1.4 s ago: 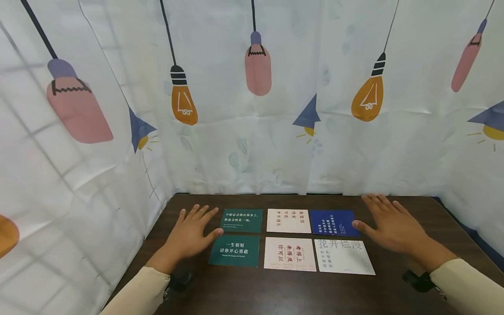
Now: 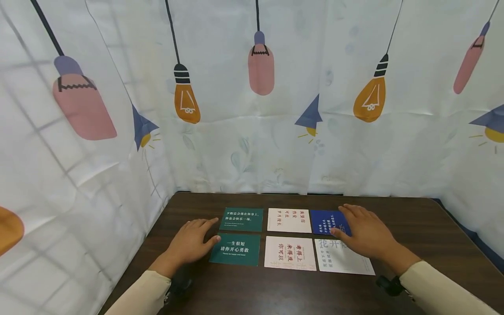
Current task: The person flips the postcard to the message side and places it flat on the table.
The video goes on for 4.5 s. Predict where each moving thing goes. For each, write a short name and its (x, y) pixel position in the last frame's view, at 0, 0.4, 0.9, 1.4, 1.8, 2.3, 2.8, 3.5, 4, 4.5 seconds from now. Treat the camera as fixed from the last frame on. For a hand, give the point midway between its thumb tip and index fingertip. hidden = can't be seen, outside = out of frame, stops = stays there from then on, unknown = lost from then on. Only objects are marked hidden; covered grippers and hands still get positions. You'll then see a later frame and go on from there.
right hand: (331, 222) (323, 225) (313, 226) (305, 229) (299, 232) (290, 234) (283, 237) (274, 239) (268, 241) (263, 243)

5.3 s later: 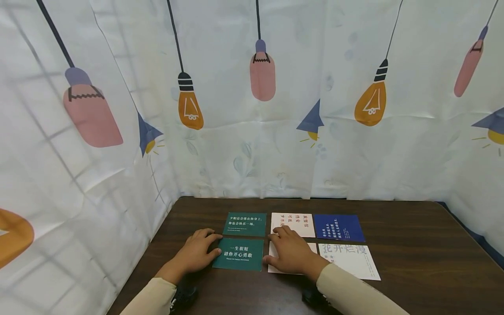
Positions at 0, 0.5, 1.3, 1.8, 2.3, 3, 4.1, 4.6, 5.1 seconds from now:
green postcard with white back: (239, 254) (239, 254) (239, 254) (239, 253) (239, 252) (238, 251) (238, 245) stops

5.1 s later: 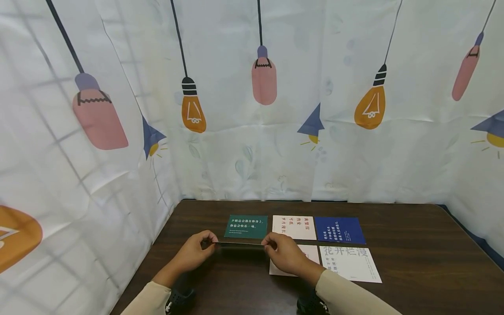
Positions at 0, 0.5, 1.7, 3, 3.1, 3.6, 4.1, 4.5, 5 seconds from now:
green postcard with white back: (239, 244) (240, 247) (240, 254) stops
left hand: (208, 248) (207, 245) (212, 253) (211, 257) (212, 257) (212, 255) (221, 252) (228, 254) (236, 253)
right hand: (256, 249) (256, 249) (254, 261) (252, 263) (253, 262) (254, 260) (263, 256) (269, 256) (277, 255)

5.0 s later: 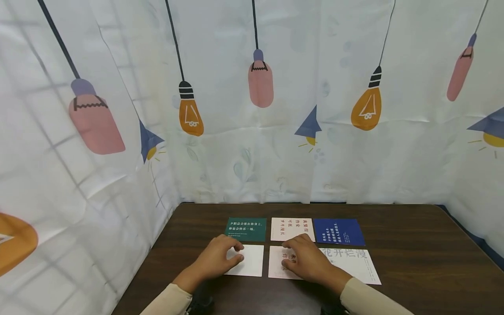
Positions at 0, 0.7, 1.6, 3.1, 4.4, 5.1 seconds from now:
left hand: (235, 256) (244, 258) (254, 259) (263, 257) stops
right hand: (276, 258) (285, 257) (295, 258) (308, 261) stops

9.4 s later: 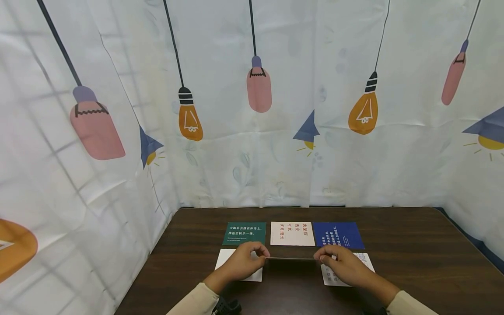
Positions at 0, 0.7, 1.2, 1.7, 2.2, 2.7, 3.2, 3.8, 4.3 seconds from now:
left hand: (259, 261) (263, 265) (264, 269) (264, 273) (263, 273) (264, 272) (274, 269) (284, 270) (293, 271)
right hand: (311, 261) (308, 266) (307, 272) (307, 275) (307, 276) (308, 275) (313, 273) (324, 270) (330, 270)

